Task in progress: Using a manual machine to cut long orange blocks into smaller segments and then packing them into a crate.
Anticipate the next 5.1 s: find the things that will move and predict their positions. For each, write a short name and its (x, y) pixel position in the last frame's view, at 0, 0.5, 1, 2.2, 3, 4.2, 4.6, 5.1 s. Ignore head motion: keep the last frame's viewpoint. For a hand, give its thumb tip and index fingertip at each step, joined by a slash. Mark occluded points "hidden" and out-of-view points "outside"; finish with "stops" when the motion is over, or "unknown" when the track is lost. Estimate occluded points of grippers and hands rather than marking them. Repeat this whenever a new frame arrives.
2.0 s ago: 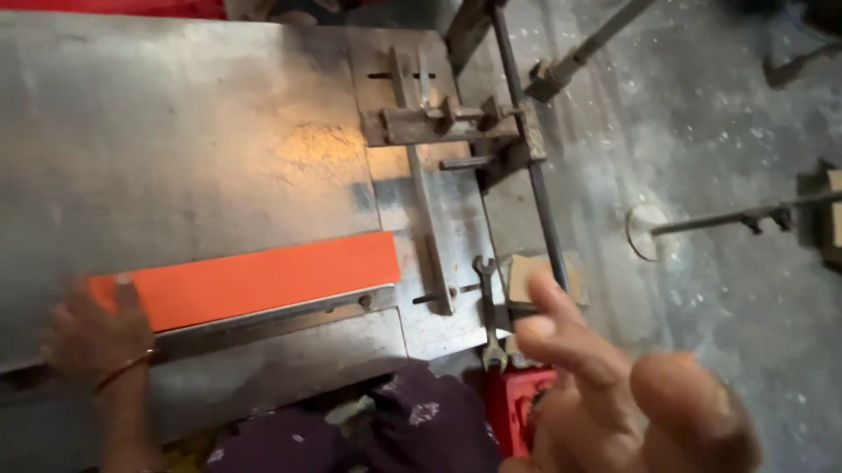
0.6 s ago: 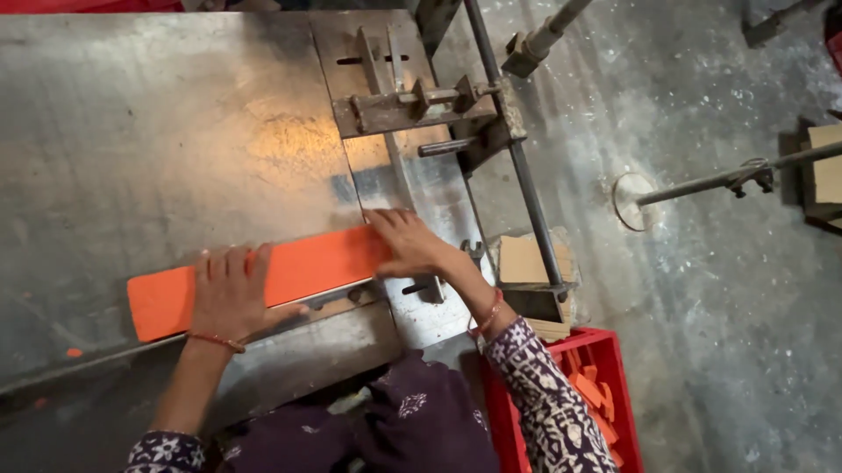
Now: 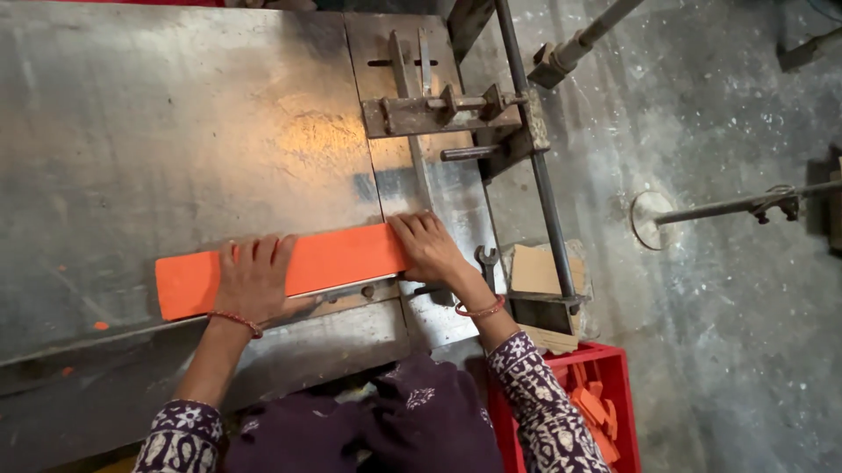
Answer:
long orange block: (292, 265) (284, 267) (292, 267) (291, 262) (274, 262) stops
sliding metal cutter carriage with handle: (454, 116) (454, 116) (442, 110) (475, 228) (482, 265) (473, 266) (484, 264) (464, 166)
left hand: (318, 299)/(291, 237) (344, 287)/(314, 227) (349, 292)/(319, 230) (353, 289)/(322, 232) (350, 287)/(323, 226) (349, 282)/(324, 224) (350, 287)/(324, 227) (357, 284)/(328, 222)
right hand: (403, 271)/(394, 215) (451, 213)/(443, 170) (452, 155)/(444, 153) (474, 258)/(469, 260) (474, 298)/(474, 283) (469, 294)/(467, 285) (470, 279)/(480, 287) (445, 176)/(458, 172)

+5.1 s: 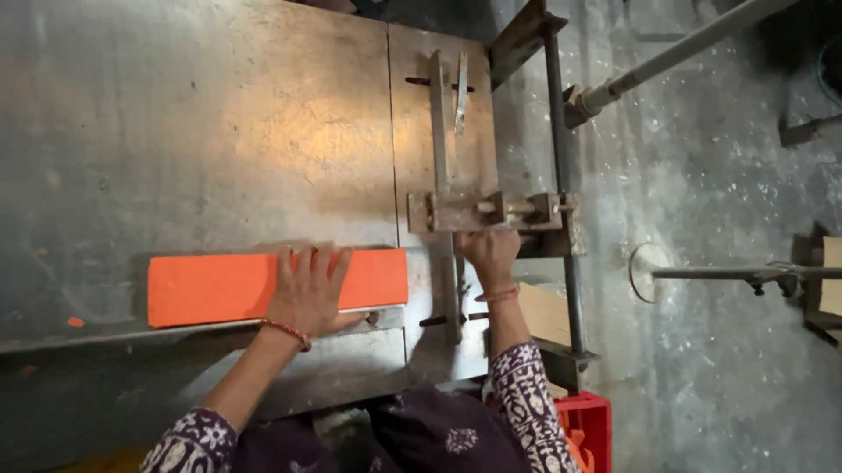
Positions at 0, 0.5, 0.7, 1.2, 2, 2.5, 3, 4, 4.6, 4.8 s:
long orange block: (279, 284) (276, 281) (275, 282) (335, 282) (337, 277) (341, 274) (346, 281) (336, 284) (331, 287) (330, 290)
sliding metal cutter carriage with handle: (491, 213) (485, 159) (481, 160) (483, 163) (484, 164) (484, 164) (491, 163) (497, 258) (499, 295) (501, 306)
left hand: (362, 316)/(344, 249) (211, 272)/(166, 246) (197, 271)/(147, 263) (260, 266)/(226, 263) (351, 314)/(322, 244) (341, 314)/(318, 244) (340, 324)/(319, 254) (333, 329)/(309, 256) (328, 333)/(302, 263) (329, 335)/(302, 266)
right hand: (467, 216)/(480, 215) (462, 170)/(468, 178) (458, 174)/(466, 186) (456, 175)/(465, 189) (410, 245)/(410, 245) (434, 235)/(430, 235) (484, 203)/(480, 194) (485, 287)/(484, 290) (487, 318)/(490, 323) (487, 326)/(490, 332)

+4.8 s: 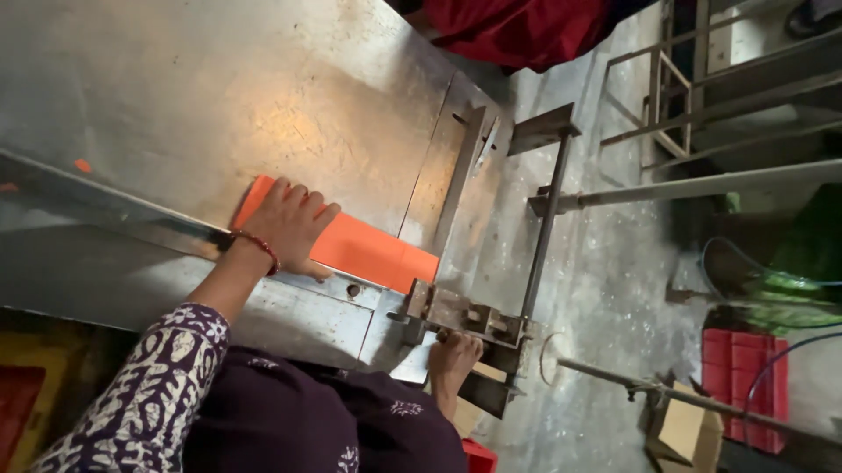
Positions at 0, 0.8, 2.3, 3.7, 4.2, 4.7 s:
long orange block: (337, 239) (337, 230) (336, 222) (336, 232) (374, 238) (390, 234)
sliding metal cutter carriage with handle: (468, 319) (474, 320) (446, 308) (486, 220) (490, 221) (495, 214)
left hand: (325, 277)/(330, 204) (337, 268)/(345, 195) (330, 265)/(344, 193) (305, 213)/(260, 180) (347, 230)/(328, 177) (380, 266)/(389, 198)
right hand: (447, 334)/(449, 340) (430, 316)/(425, 302) (431, 304)/(444, 301) (470, 221)/(477, 210) (469, 226)/(478, 214) (421, 237)/(421, 224)

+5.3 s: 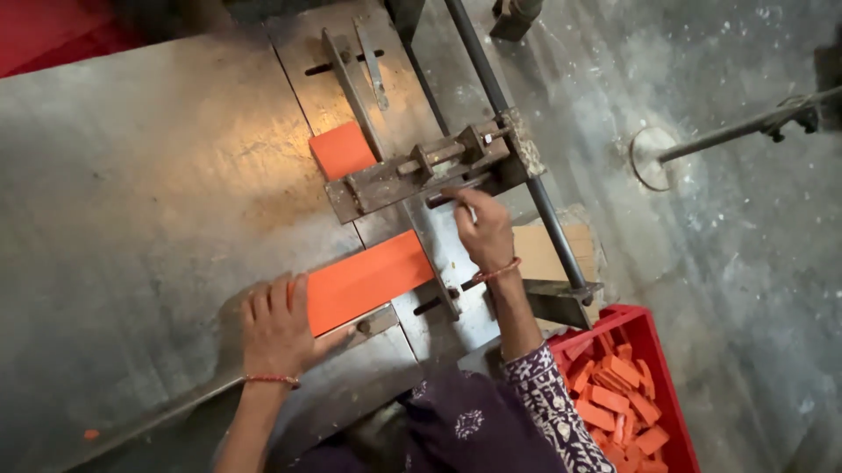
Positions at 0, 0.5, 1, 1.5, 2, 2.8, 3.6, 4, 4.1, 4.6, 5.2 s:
long orange block: (355, 285) (348, 298) (347, 305) (339, 308) (322, 316) (330, 312) (327, 305) (323, 310) (322, 308) (325, 312) (328, 303)
sliding metal cutter carriage with handle: (428, 169) (437, 169) (471, 220) (487, 249) (509, 273) (506, 279) (494, 281) (495, 275) (493, 263) (471, 201) (451, 185)
small orange block segment: hidden hidden hidden hidden (393, 291) (389, 232) (351, 158) stops
left hand: (349, 328)/(301, 276) (350, 335)/(302, 286) (353, 338)/(304, 289) (354, 346)/(299, 293) (353, 337)/(299, 289) (355, 336)/(303, 288) (351, 330)/(301, 280) (346, 337)/(295, 286) (346, 337)/(296, 285) (351, 344)/(299, 287) (306, 326)/(257, 294)
right hand: (457, 212)/(446, 198) (449, 202)/(446, 204) (476, 247)/(474, 249) (486, 277)/(487, 280) (503, 300)/(504, 299) (435, 248)/(417, 237) (476, 312)/(466, 303) (466, 283)/(473, 267) (468, 278)/(476, 261) (447, 214)/(458, 206) (429, 199)/(443, 198)

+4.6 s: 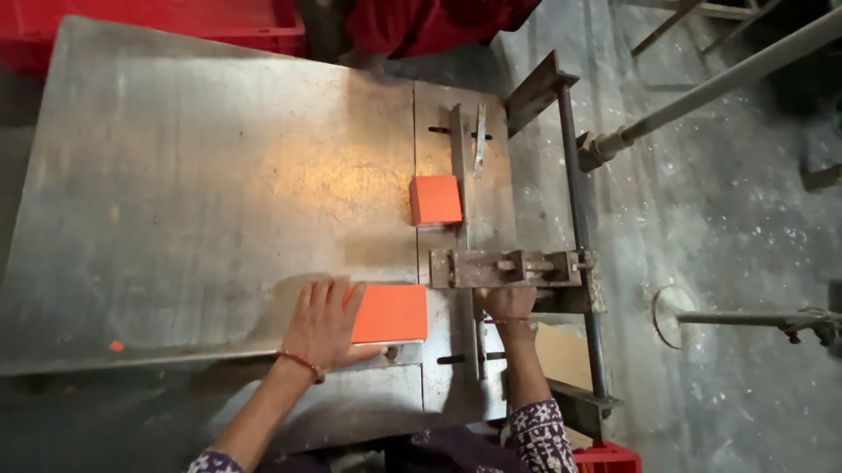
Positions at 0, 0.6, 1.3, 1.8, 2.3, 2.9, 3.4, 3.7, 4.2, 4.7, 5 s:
long orange block: (371, 313) (364, 312) (408, 311) (402, 308) (397, 312) (403, 319) (401, 321) (401, 318) (398, 317) (391, 323) (375, 322)
sliding metal cutter carriage with handle: (509, 269) (501, 249) (495, 246) (496, 244) (496, 244) (498, 247) (499, 266) (499, 283) (497, 302) (500, 339) (508, 350)
left hand: (381, 351)/(359, 283) (341, 323)/(304, 282) (389, 333)/(356, 289) (399, 347)/(386, 275) (393, 350)/(383, 283) (390, 356)/(379, 293) (385, 356)/(377, 297) (384, 351)/(377, 291) (384, 355)/(375, 290) (381, 360)/(366, 297) (383, 355)/(369, 293)
right hand: (482, 275)/(493, 272) (474, 256)/(485, 259) (470, 256)/(482, 244) (428, 291)/(422, 276) (434, 299)/(417, 281) (491, 279)/(487, 279) (486, 294)/(485, 300) (488, 312)/(486, 318) (487, 329)/(486, 337) (494, 364)/(493, 369) (498, 373)/(499, 380)

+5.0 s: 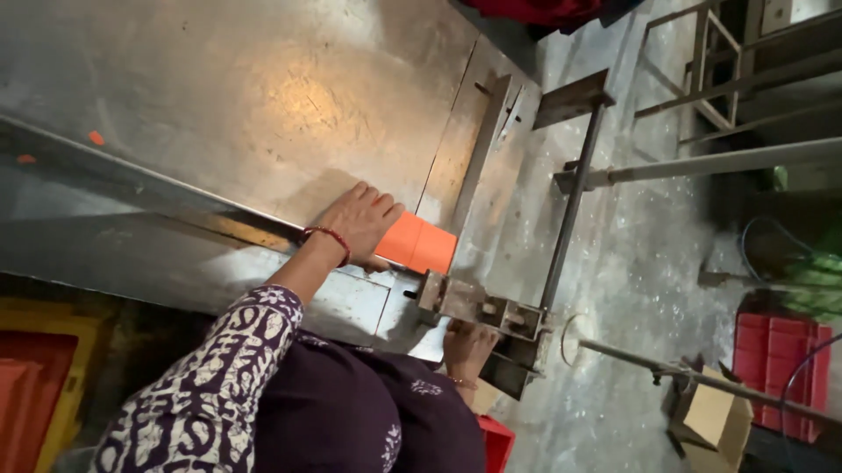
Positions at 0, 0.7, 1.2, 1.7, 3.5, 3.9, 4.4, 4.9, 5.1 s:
long orange block: (389, 235) (395, 232) (397, 221) (401, 224) (414, 245) (407, 249) (427, 259) stops
sliding metal cutter carriage with handle: (484, 309) (487, 305) (487, 305) (475, 302) hidden (508, 231) stops
small orange block segment: (434, 250) (449, 225) (488, 160) stops
left hand: (384, 267)/(396, 206) (393, 264)/(404, 205) (390, 256)/(409, 194) (389, 257)/(411, 199) (395, 254)/(392, 205) (393, 263)/(397, 223) (418, 268)/(414, 225) (413, 256)/(411, 223) (415, 264)/(414, 223)
right hand: (459, 327)/(457, 333) (457, 279)/(448, 253) (442, 249)/(447, 227) (439, 300)/(455, 293) unknown

